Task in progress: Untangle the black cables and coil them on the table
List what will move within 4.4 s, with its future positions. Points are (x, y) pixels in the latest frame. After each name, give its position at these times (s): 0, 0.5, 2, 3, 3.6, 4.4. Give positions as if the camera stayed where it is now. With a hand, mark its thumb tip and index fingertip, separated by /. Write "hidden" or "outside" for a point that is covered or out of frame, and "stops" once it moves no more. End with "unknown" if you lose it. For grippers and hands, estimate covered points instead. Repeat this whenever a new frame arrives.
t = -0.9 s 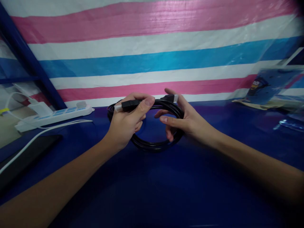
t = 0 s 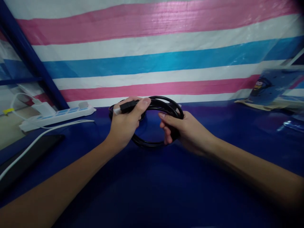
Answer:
black HDMI cable: (156, 120) (158, 123) (131, 111) hidden hidden hidden
bundle of black cables: (113, 113) (113, 113) (131, 116) (130, 101) (133, 94) (140, 91)
left hand: (149, 98)/(145, 106) (157, 102)/(146, 117) (118, 112)/(120, 109) (125, 100)/(120, 100) (128, 87)/(126, 74) (133, 84)/(126, 77)
right hand: (160, 113)/(163, 125) (162, 120)/(164, 99) (135, 109)/(137, 108) (146, 93)/(145, 89) (138, 88)/(134, 79) (143, 82)/(138, 74)

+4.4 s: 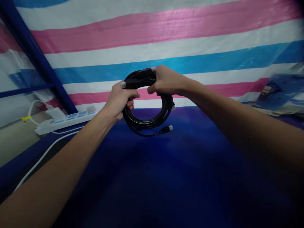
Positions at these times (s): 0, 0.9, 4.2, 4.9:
bundle of black cables: (148, 101) (136, 100) (166, 132) (183, 110)
left hand: (142, 96)/(135, 89) (130, 103)/(119, 105) unknown
right hand: (150, 92)/(146, 85) (151, 104)/(158, 102) (267, 219)/(244, 207) (182, 89)/(173, 93)

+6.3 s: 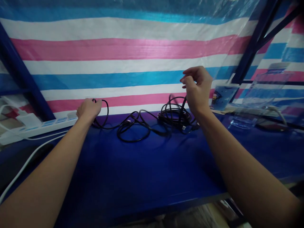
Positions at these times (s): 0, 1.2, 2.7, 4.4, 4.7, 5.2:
black HDMI cable: hidden (178, 112) (177, 102) (182, 93) (170, 115) (173, 119)
bundle of black cables: (150, 122) (117, 125) (120, 126) (122, 125) (126, 128) (124, 128)
left hand: (104, 100)/(96, 96) (146, 113)/(149, 115) (110, 113)/(112, 108) (89, 102)/(82, 100) (132, 108)/(128, 108) (133, 130)/(136, 120)
right hand: (184, 81)/(180, 75) (163, 115)/(164, 116) (180, 92)/(180, 92) (195, 81)/(192, 84) (143, 114)/(145, 116) (138, 132)/(150, 130)

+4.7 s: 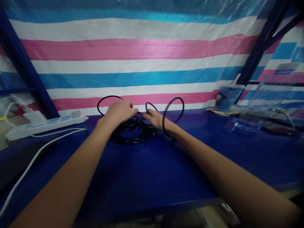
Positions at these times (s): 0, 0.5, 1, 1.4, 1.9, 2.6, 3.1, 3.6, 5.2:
black HDMI cable: (172, 116) (175, 120) (199, 105) (220, 91) (236, 85) (220, 79) (195, 92) (199, 96) (168, 113)
bundle of black cables: (128, 128) (127, 127) (126, 127) (121, 127) (121, 127) (115, 124) stops
left hand: (134, 108)/(130, 108) (135, 130)/(138, 120) (131, 122)/(129, 122) (123, 121)/(120, 122) (119, 123)/(121, 122) (140, 71)/(138, 72) (145, 77)/(153, 82) (164, 92)/(165, 97) (162, 99)/(163, 105)
right hand: (145, 114)/(147, 116) (139, 132)/(152, 131) unknown

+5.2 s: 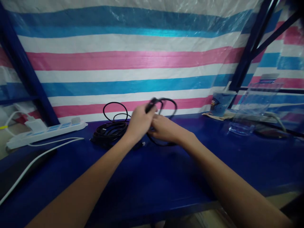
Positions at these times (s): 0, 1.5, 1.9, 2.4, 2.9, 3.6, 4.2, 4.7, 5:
black HDMI cable: (162, 120) (167, 128) (156, 123) (157, 130) (163, 134) (162, 130) (165, 134) (147, 122) (141, 113)
left hand: (157, 107)/(158, 112) (175, 129)/(165, 129) (142, 107)/(138, 123) (158, 114)/(148, 120) (167, 136)/(158, 133) (152, 117)/(139, 131) (160, 119)/(145, 134) (138, 109)/(129, 123) (128, 102)/(123, 119)
right hand: (148, 131)/(145, 130) (170, 117)/(164, 104) (163, 114)/(159, 116) (166, 120)/(157, 119) (164, 124)/(167, 129) (175, 133)/(167, 130) (176, 104)/(178, 115) (158, 128)/(155, 122) (170, 114)/(172, 118)

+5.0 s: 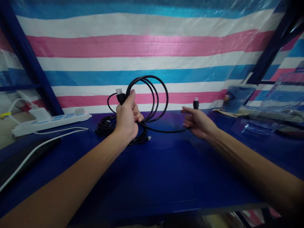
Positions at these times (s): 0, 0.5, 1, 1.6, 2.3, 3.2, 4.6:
black HDMI cable: (150, 103) (171, 126) (188, 107) (170, 119) (169, 129) (179, 131) (176, 130)
left hand: (137, 90)/(131, 109) (170, 114)/(155, 121) (161, 107)/(161, 107) (176, 118)/(157, 122) (158, 107)/(156, 119) (168, 125)/(170, 125) (169, 124)/(166, 118)
right hand: (182, 107)/(184, 111) (174, 112)/(172, 108) (200, 95)/(194, 98) (180, 111)/(179, 117) (170, 122)/(165, 122) (182, 124)/(179, 122) (181, 122)/(182, 120)

